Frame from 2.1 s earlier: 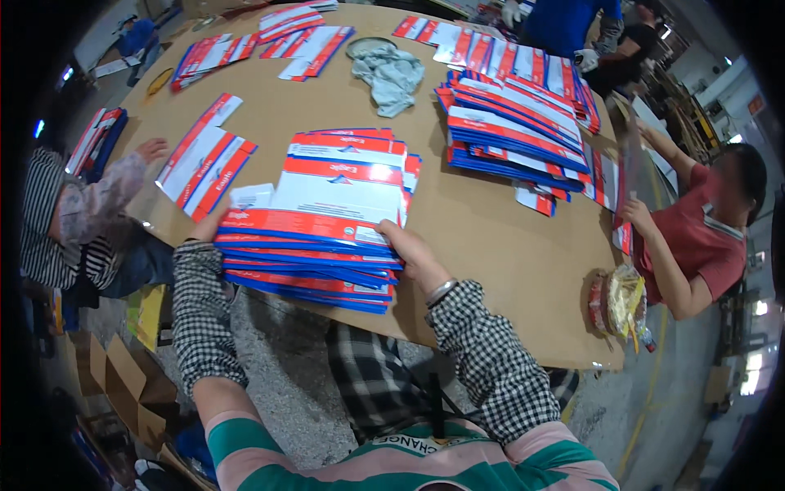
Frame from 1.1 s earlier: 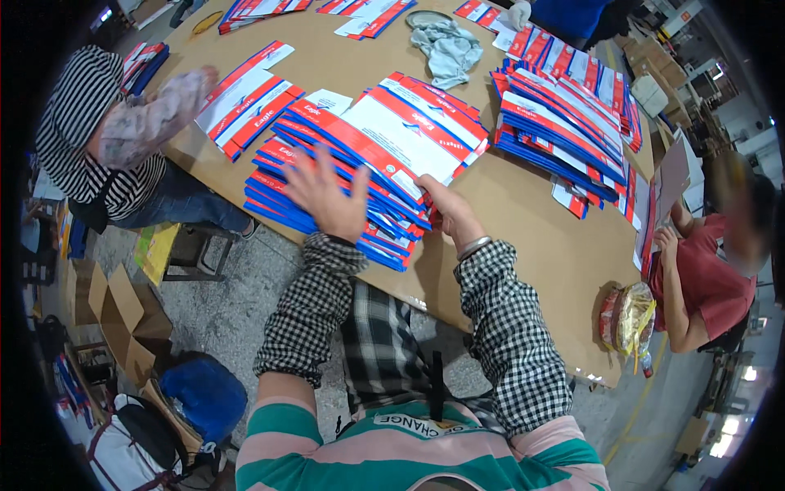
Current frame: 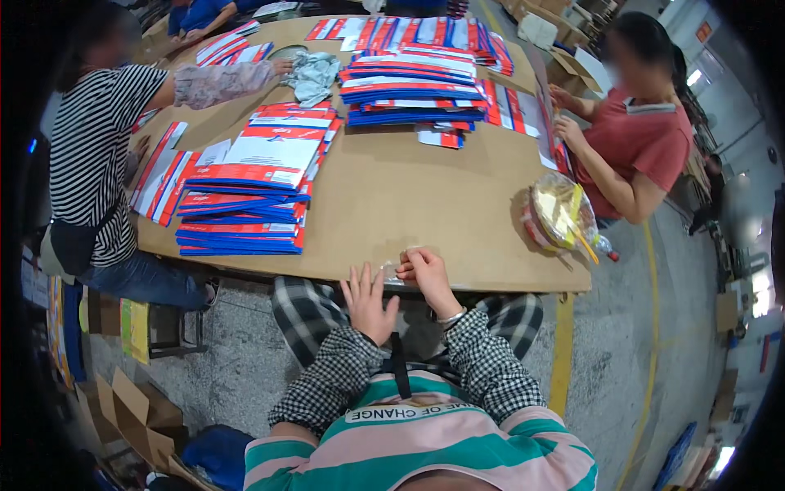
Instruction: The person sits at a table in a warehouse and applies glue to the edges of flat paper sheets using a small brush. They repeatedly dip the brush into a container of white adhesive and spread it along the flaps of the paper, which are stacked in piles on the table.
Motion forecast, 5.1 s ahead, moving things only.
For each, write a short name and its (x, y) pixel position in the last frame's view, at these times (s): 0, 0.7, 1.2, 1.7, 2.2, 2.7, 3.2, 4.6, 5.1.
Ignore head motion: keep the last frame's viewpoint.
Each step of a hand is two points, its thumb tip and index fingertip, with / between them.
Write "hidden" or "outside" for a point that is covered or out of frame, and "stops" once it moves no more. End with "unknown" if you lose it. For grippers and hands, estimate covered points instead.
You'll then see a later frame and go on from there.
thin stack of red, white and blue flat cartons: (411, 77) (411, 77) (408, 76) (399, 84) (393, 175) (423, 217) (447, 228) (458, 224) (455, 228)
left hand: (395, 300)/(382, 271) (368, 157)/(353, 154) (347, 92)/(349, 95) (368, 106)/(369, 103) (315, 217)/(317, 210) (342, 256)/(336, 241) (362, 263)/(356, 246) (384, 267)/(369, 246) (366, 261)/(357, 250)
right hand: (413, 250)/(405, 253) (447, 210)/(442, 215) (450, 218)/(444, 221) (454, 209)/(449, 212) (463, 240)/(455, 243) (495, 263)/(480, 261) (519, 267)/(512, 273) (508, 261)/(514, 255) (575, 260)/(563, 263)

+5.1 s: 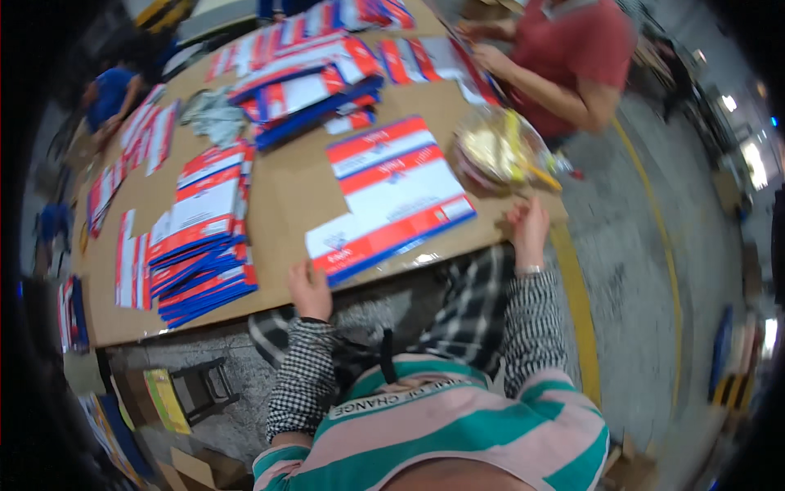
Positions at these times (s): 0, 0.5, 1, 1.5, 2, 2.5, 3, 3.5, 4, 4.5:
small yellow glue brush: (540, 176) (543, 169) (546, 150) (551, 165) (554, 176) (560, 186) (555, 192) (549, 196) (549, 196) (539, 187)
left hand: (320, 270)/(309, 262) (317, 267)/(311, 264) (314, 255)/(304, 251) (359, 252)/(345, 212) (360, 251)/(335, 215) (359, 249)/(334, 217) (354, 243)/(336, 218) (345, 245)/(335, 221) stops
right hand: (537, 194)/(527, 200) (563, 167)/(557, 167) (556, 135)/(548, 131) (571, 158)/(564, 153) (578, 174)/(570, 170) (584, 185)/(576, 178) (584, 192)/(575, 184) (578, 196)/(569, 188) (577, 195)/(568, 187) (568, 185)/(559, 179)

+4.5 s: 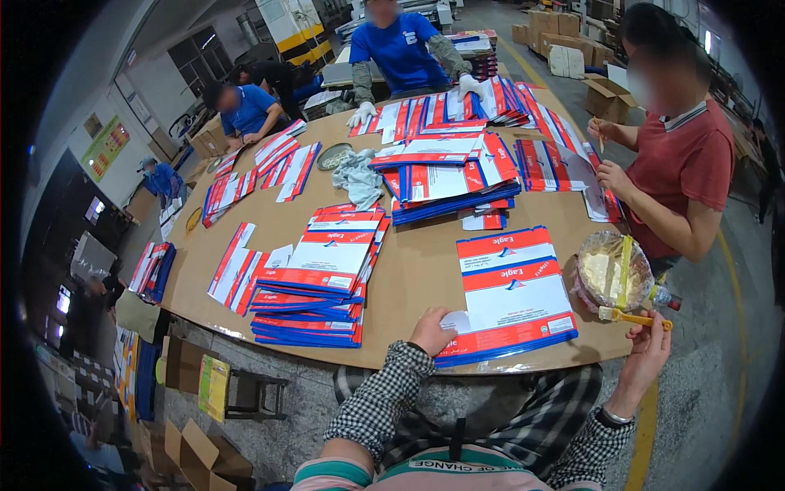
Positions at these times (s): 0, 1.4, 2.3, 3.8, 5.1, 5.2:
small yellow glue brush: (635, 319) (611, 256) (607, 254) (545, 312) (500, 313) (500, 313)
left hand: (454, 331)/(449, 315) (444, 333)/(442, 318) (444, 332)/(442, 316) (458, 306)/(448, 320) (448, 335)/(448, 327) (448, 335)/(448, 327)
right hand: (660, 318)/(654, 311) (617, 245)/(616, 248) (617, 244)/(613, 245) (575, 298)/(560, 295) (519, 295)/(508, 296) (520, 295)/(508, 296)

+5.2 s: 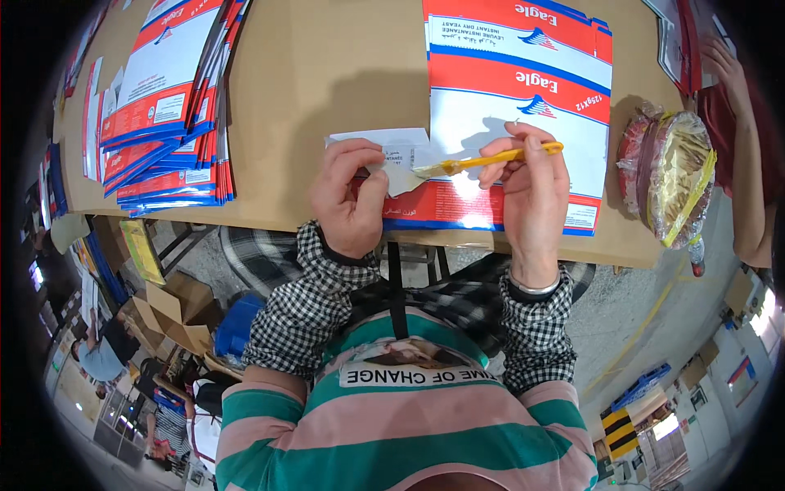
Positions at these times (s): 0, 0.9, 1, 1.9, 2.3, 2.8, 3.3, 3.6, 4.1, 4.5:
small yellow glue brush: (488, 158) (488, 163) (491, 165) (484, 172) (487, 182) (483, 182) (491, 184) (497, 160) stops
right hand: (539, 140)/(514, 128) (541, 144)/(516, 131) (541, 145)/(516, 133) (532, 165)/(512, 144) (524, 174)/(506, 154) (520, 179)/(503, 161) (526, 184)/(508, 168) (541, 153)/(520, 139) stops

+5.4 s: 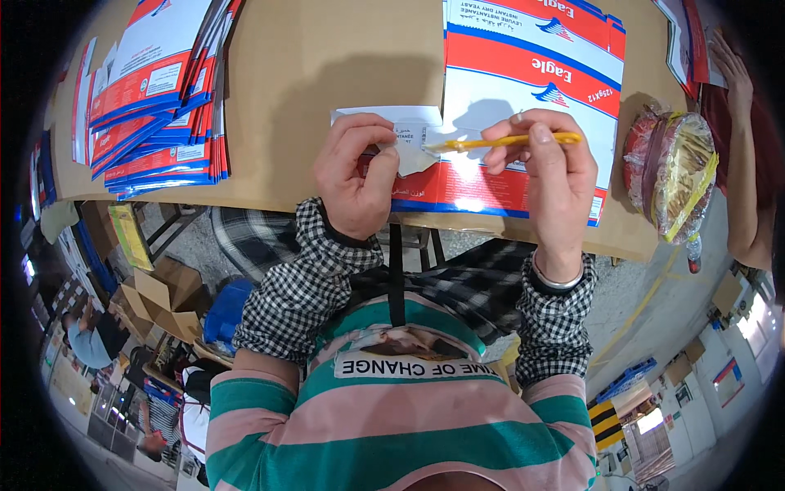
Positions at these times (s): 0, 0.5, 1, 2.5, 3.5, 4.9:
single flat Eagle carton sheet: (518, 120) (518, 121) (521, 124) (489, 117) (315, 81) outside
small yellow glue brush: (503, 141) (505, 143) (510, 157) (597, 315) (625, 347) (613, 362)
left hand: (386, 150)/(388, 140) (385, 150)/(388, 139) (387, 148)/(388, 139) (407, 181)/(398, 183) (292, 199)/(318, 197) (155, 52)/(148, 56)
right hand: (541, 127)/(522, 116) (556, 125)/(531, 116) (555, 145)/(531, 134) (638, 328)/(630, 315) (654, 372)/(654, 361) (644, 378)/(640, 360)

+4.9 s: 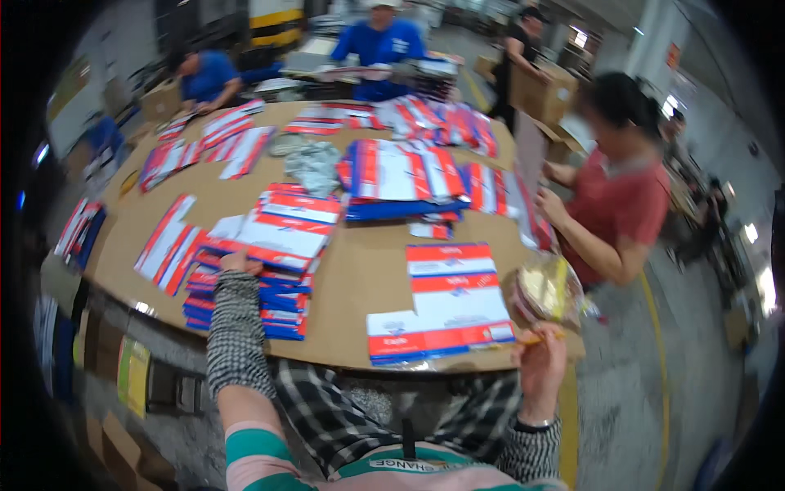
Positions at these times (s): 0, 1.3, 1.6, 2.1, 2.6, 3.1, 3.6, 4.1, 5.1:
left hand: (253, 257)/(244, 256) (382, 348)/(374, 339) (389, 354)/(379, 329) (391, 355)/(379, 326) (389, 348)/(385, 309) (393, 351)/(379, 313) (394, 348)/(381, 318) (397, 346)/(383, 321) (392, 330)/(385, 315)

